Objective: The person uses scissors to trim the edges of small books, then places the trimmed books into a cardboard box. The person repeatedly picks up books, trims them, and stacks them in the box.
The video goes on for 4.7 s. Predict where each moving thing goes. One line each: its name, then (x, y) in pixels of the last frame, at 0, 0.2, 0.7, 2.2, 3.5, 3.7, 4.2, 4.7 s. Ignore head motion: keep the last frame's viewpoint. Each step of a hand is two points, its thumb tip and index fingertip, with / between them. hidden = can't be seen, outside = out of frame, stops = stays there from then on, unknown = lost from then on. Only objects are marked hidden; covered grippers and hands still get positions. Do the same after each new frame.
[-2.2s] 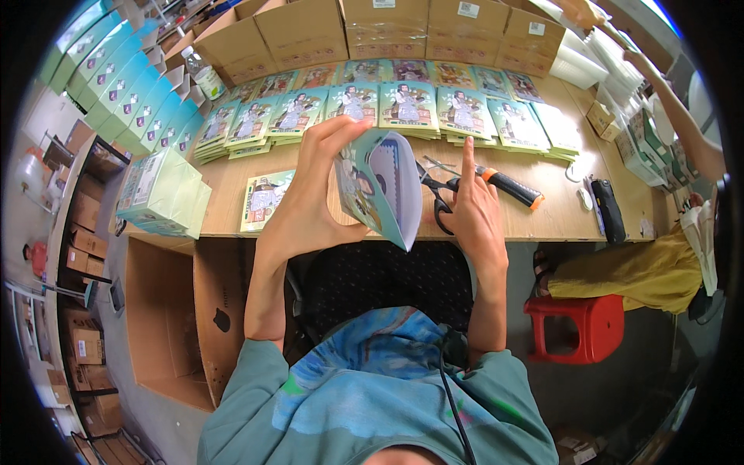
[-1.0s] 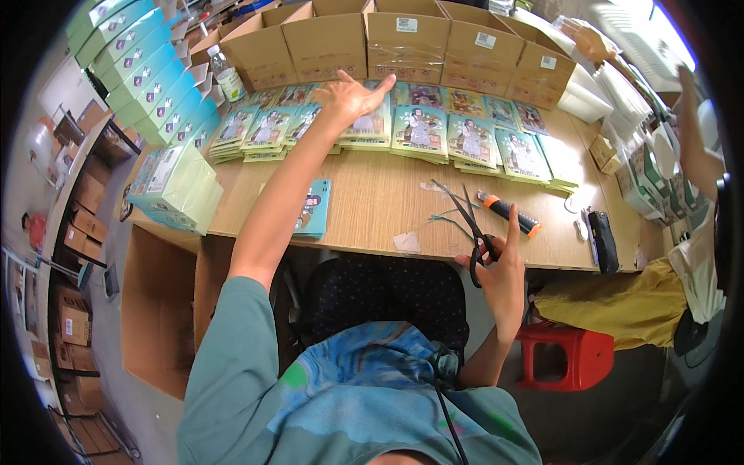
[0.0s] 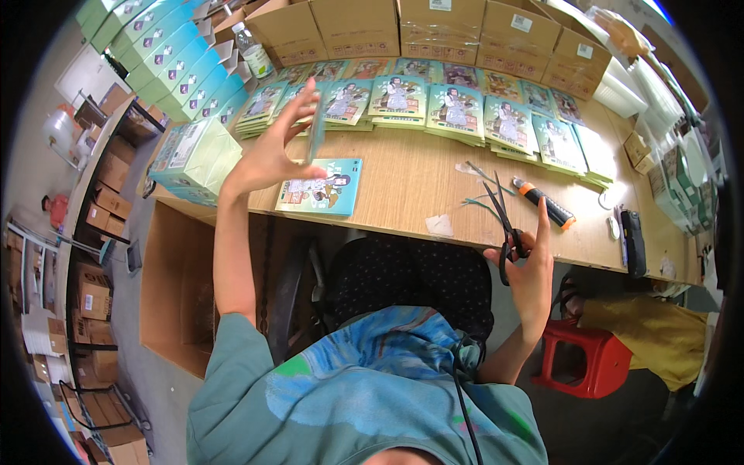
black scissors: (508, 229) (507, 230) (497, 234) (462, 244) (466, 250) (467, 248) (468, 245) (471, 232)
teal illustrated booklet packet: (316, 126) (374, 149) (409, 152) (422, 168) (426, 187) (428, 195) (428, 198) (428, 204)
left hand: (328, 185)/(318, 91) (395, 200)/(356, 91) (425, 212)/(390, 105) (398, 204)/(430, 123) (398, 228)/(442, 149) (397, 235)/(448, 159) (400, 240)/(448, 163) (398, 243)/(452, 173)
right hand: (486, 252)/(544, 198) (484, 253)/(542, 198) (470, 258)/(518, 200) (430, 269)/(453, 226) (436, 265)/(451, 237) (438, 261)/(449, 233) (439, 255)/(447, 230) (447, 254)/(447, 223)

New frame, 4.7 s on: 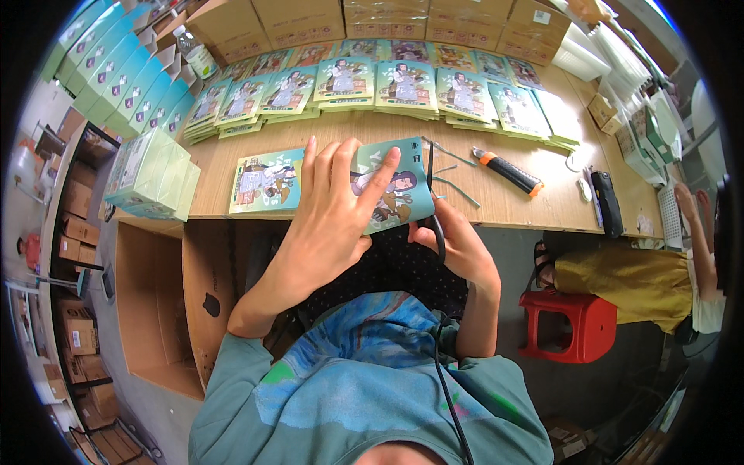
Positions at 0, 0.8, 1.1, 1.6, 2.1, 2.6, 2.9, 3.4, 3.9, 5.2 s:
black scissors: (432, 209) (443, 210) (444, 207) (437, 200) (436, 191) (445, 169) (433, 161) (449, 192) (468, 211) (498, 217)
teal illustrated booklet packet: (381, 187) (391, 189) (393, 191) (388, 189) (389, 196) (375, 164) (364, 174) (380, 183) (389, 186) hidden
left hand: (357, 230)/(403, 151) (364, 235)/(422, 167) (366, 240)/(422, 170) (367, 237)/(419, 168) (370, 238)/(418, 174) (360, 207)/(378, 119) (370, 204)/(354, 103) (379, 204)/(375, 123) (391, 208)/(377, 120) (436, 48)/outside
right hand: (409, 236)/(407, 203) (417, 237)/(420, 191) (418, 233)/(419, 189) (412, 224)/(416, 200) (414, 207)/(416, 196) (420, 184)/(442, 170) (432, 187)/(461, 121) (445, 224)/(466, 161) (456, 240)/(482, 186) (471, 239)/(499, 195)

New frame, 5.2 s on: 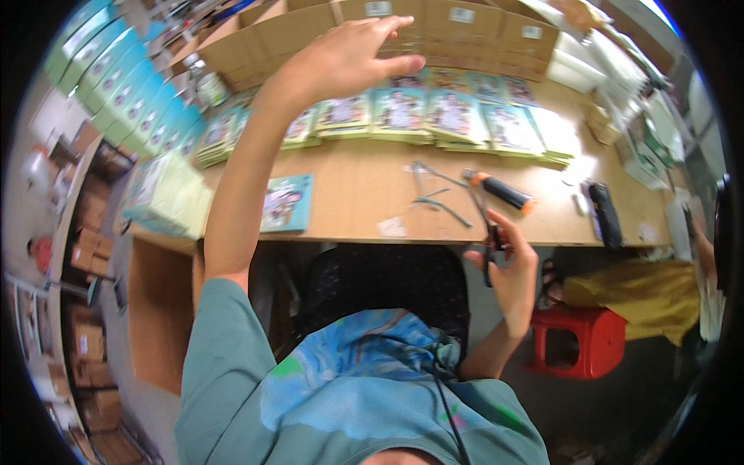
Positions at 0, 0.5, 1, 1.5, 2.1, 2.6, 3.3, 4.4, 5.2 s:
black scissors: (489, 235) (461, 232) (462, 233) (433, 248) (408, 255) (411, 252) (420, 258) (423, 250) (428, 227)
teal illustrated booklet packet: (284, 203) (284, 203) (274, 204) (314, 156) (337, 185) (337, 184) (349, 204) (363, 215) (376, 231)
left hand: (421, 76)/(399, 27) (278, 242)/(285, 171) (274, 238)/(279, 163) (349, 206)/(311, 117) (352, 224)/(364, 148) (345, 223)/(353, 144) (353, 243)/(365, 158) (360, 257)/(378, 176) (364, 270)/(391, 193)
right hand: (464, 257)/(490, 213) (439, 263)/(459, 216) (441, 263)/(462, 216) (400, 276)/(419, 222) (377, 280)/(399, 231) (384, 269)/(401, 240) (389, 279)/(402, 250) (394, 264)/(408, 234) (404, 250)/(403, 221)

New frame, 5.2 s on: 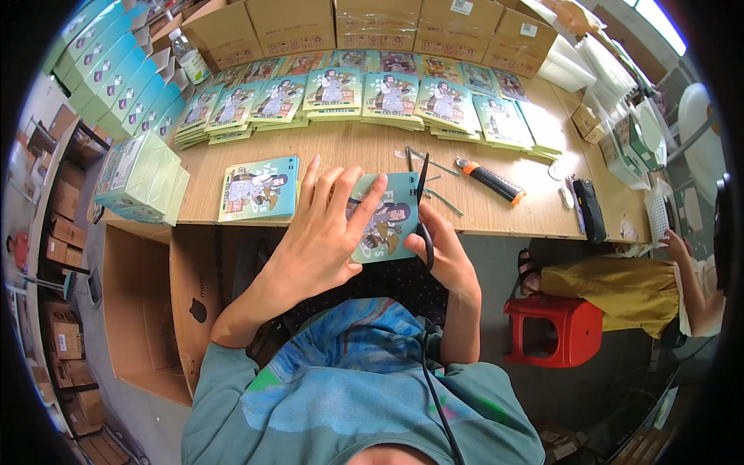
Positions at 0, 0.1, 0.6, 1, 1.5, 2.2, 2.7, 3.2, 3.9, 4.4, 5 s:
black scissors: (421, 215) (421, 215) (416, 205) (424, 177) (424, 174) (449, 145) (554, 229) (573, 256) (518, 226) (512, 218) (486, 223)
teal illustrated booklet packet: (378, 217) (378, 217) (373, 207) (353, 168) (320, 213) (360, 220) (474, 71) hidden hidden hidden hidden
teal illustrated booklet packet: (259, 189) (259, 189) (259, 189) (259, 189) (259, 189) (259, 189) (259, 189) (259, 189) (259, 189) (243, 113) (334, 152)
left hand: (352, 258)/(386, 179) (352, 257)/(386, 177) (354, 246)/(375, 167) (340, 212)/(337, 122) (348, 193)/(277, 165) (384, 239)/(324, 158) (504, 113)/(440, 35) (559, 77)/(518, 28) (260, 229)/(276, 153) (293, 178)/(242, 74) (366, 202)/(327, 104)
right hand: (398, 238)/(394, 208) (398, 237)/(393, 208) (391, 219)/(394, 212) (405, 199)/(430, 175) (423, 203)/(449, 138) (405, 164)/(429, 116) (518, 219)/(551, 194) (546, 261)/(567, 217) (483, 236)/(513, 208) (479, 233)/(500, 203) (450, 250)/(466, 208)

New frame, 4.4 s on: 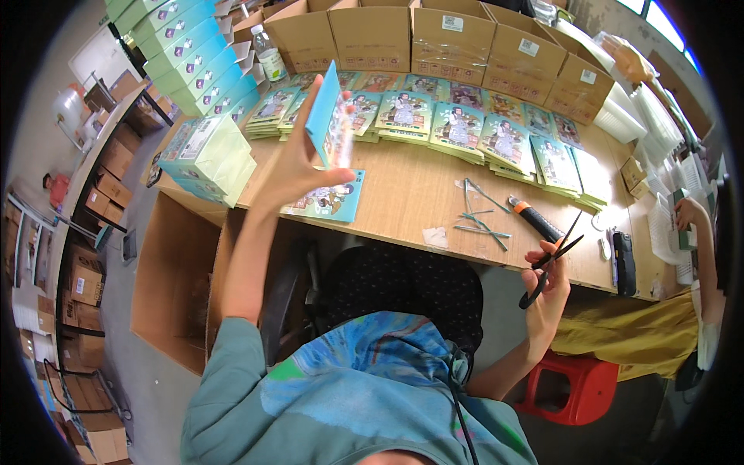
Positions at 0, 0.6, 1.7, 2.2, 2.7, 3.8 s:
black scissors: (551, 259) (527, 259) (461, 270) (467, 264) (470, 266) (475, 262)
teal illustrated booklet packet: (331, 120) (405, 170) (426, 188) (433, 211) (435, 214) (439, 228)
left hand: (360, 187)/(325, 83) (421, 222)/(401, 126) (405, 220)/(444, 163) (413, 241)/(455, 186) (417, 248)/(455, 189) (408, 259)/(459, 203)
right hand: (519, 268)/(542, 243) (490, 279)/(511, 243) (428, 279)/(452, 262) (433, 282)/(453, 267) (440, 279)/(460, 267) (444, 278)/(478, 233)

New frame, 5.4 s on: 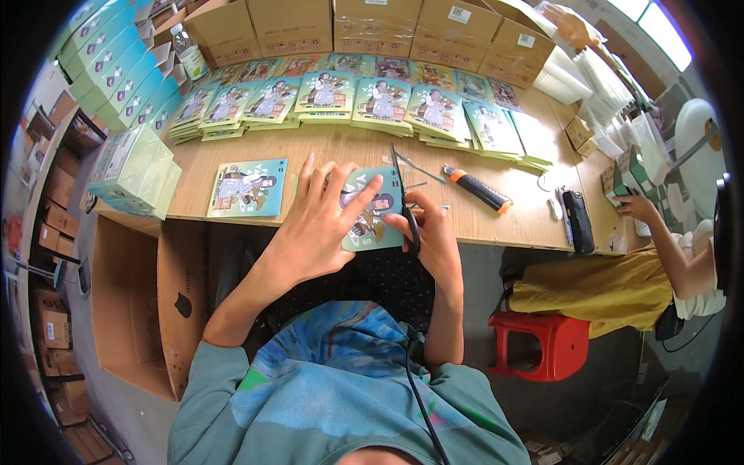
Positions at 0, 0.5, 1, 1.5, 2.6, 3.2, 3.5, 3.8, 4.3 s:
black scissors: (406, 209) (427, 204) (432, 200) (442, 205) (440, 229) (431, 233) (420, 235) (408, 237) (388, 244)
teal illustrated booklet packet: (366, 209) (327, 183) (319, 212) (265, 44) hidden hidden hidden hidden hidden
teal illustrated booklet packet: (248, 188) (248, 188) (248, 188) (248, 188) (209, 202) (249, 164) (260, 166) (295, 165) (317, 175)
left hand: (346, 245)/(383, 182) (343, 202)/(296, 130) (323, 183)/(268, 158) (295, 57)/(238, 44) (258, 220)/(261, 143) (345, 204)/(300, 112) (343, 209)/(303, 120) (324, 213)/(327, 134) (327, 215)/(342, 147)
right hand: (382, 220)/(396, 201) (409, 225)/(457, 165) (412, 229)/(449, 169) (425, 235)/(465, 174) (409, 259)/(444, 197) (397, 259)/(430, 200) (389, 263)/(419, 201) (375, 268)/(395, 215) (358, 274)/(375, 229)

